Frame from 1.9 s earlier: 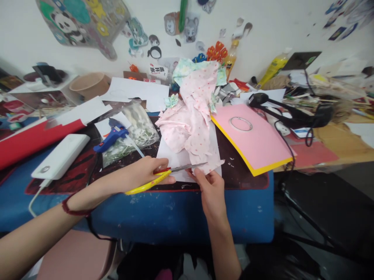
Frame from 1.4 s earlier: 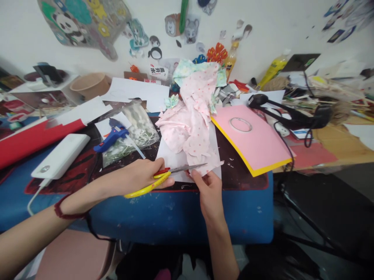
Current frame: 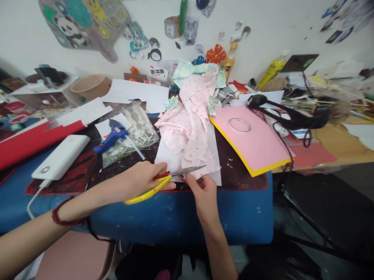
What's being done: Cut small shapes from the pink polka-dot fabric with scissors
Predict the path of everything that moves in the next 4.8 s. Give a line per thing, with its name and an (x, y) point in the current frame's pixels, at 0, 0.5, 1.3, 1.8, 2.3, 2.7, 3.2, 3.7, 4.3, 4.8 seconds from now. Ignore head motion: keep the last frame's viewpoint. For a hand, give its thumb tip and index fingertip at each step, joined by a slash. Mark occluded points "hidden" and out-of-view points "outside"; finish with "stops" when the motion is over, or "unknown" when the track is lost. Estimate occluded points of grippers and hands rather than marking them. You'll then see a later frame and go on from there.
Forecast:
yellow and red handled scissors: (167, 177) (167, 179) (172, 183) (172, 183) (172, 181) (172, 182) (176, 184) (180, 187) (183, 189) (184, 193)
left hand: (175, 182)/(158, 179) (175, 187)/(159, 182) (179, 190)/(164, 185) (178, 189)/(165, 185) (180, 188)/(165, 186) (179, 188)/(162, 187) (183, 191)/(167, 193) (186, 193)/(171, 196) (190, 194)/(176, 197) (190, 200)/(176, 201)
right hand: (188, 172)/(187, 175) (199, 170)/(195, 170) (200, 174)/(198, 170) (200, 174)/(197, 172) (196, 175)/(193, 176) (204, 171)/(200, 176) (212, 171)/(211, 168) (214, 172)/(213, 169) (207, 178)/(206, 183) (218, 174)/(219, 183)

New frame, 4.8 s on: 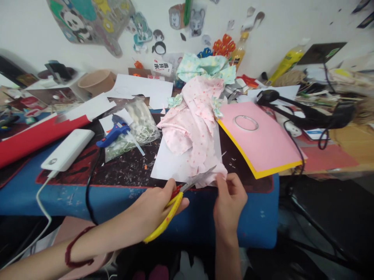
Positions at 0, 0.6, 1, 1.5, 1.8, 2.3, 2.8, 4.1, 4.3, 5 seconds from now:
yellow and red handled scissors: (181, 191) (178, 172) (206, 156) (206, 155) (208, 155) (192, 151) (170, 143) (165, 121) (160, 108) (156, 65)
pink polka-dot fabric: (195, 125) (192, 125) (192, 123) (191, 122) (191, 123) (191, 121) (195, 130) (184, 127) (179, 126) (167, 112)
left hand: (187, 199)/(173, 199) (185, 182)/(169, 183) (212, 161)/(209, 165) (214, 160)/(212, 164) (216, 161)/(209, 165) (196, 159)/(192, 157) (173, 150)/(169, 148) (171, 136)/(156, 128) (162, 127)/(149, 115) (161, 84)/(143, 64)
right hand: (218, 174)/(219, 183) (233, 167)/(228, 164) (233, 166)/(231, 158) (236, 165)/(231, 158) (236, 165)/(231, 158) (232, 163)/(231, 156) (224, 142)/(223, 134) (193, 141)/(197, 137) (185, 121)/(184, 118) (160, 96)/(170, 91)

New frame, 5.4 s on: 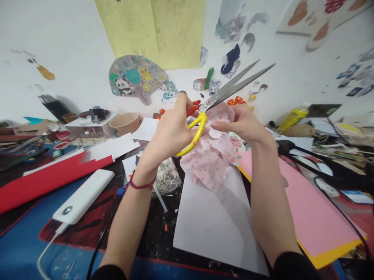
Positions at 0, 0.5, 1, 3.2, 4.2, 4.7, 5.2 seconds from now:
yellow and red handled scissors: (205, 109) (200, 113) (198, 113) hidden (203, 121) (200, 119) hidden
pink polka-dot fabric: (210, 151) (209, 152) (206, 153) (223, 143) (220, 144) stops
left hand: (211, 131)/(194, 115) (208, 134)/(195, 121) (196, 130)/(189, 120) unknown

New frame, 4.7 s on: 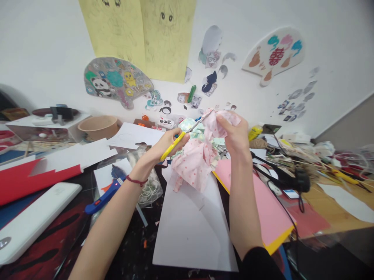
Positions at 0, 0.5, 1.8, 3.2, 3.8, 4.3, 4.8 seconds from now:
yellow and red handled scissors: (185, 132) hidden (182, 138) (180, 145) (179, 143) (181, 141) (182, 139)
right hand: (218, 115)/(220, 117) (218, 117)/(217, 114) (215, 118)/(219, 121) (213, 126)/(220, 131) (205, 129)/(213, 135) stops

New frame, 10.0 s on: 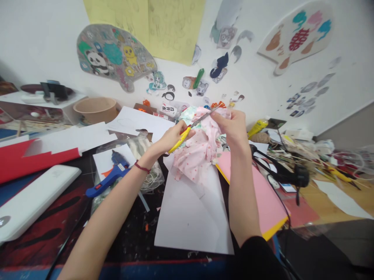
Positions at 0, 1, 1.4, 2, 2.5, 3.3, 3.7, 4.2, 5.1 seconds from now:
yellow and red handled scissors: (191, 127) (188, 123) (179, 113) (192, 113) (194, 112) (195, 113) (198, 114) (199, 114) (187, 110)
left hand: (195, 133)/(185, 134) (196, 126)/(186, 132) (199, 118)/(192, 128) (205, 130)/(187, 120) (206, 131)/(189, 120) (210, 131)/(189, 120) (209, 133)/(192, 122) (214, 133)/(192, 122) (205, 129)/(185, 118)
right hand: (212, 112)/(221, 122) (211, 113)/(217, 121) (211, 111)/(220, 125) (203, 120)/(203, 125) (204, 121)/(204, 120) (205, 124)/(207, 123) (205, 123)/(210, 127) (206, 121)/(206, 120) (216, 122)/(218, 133)

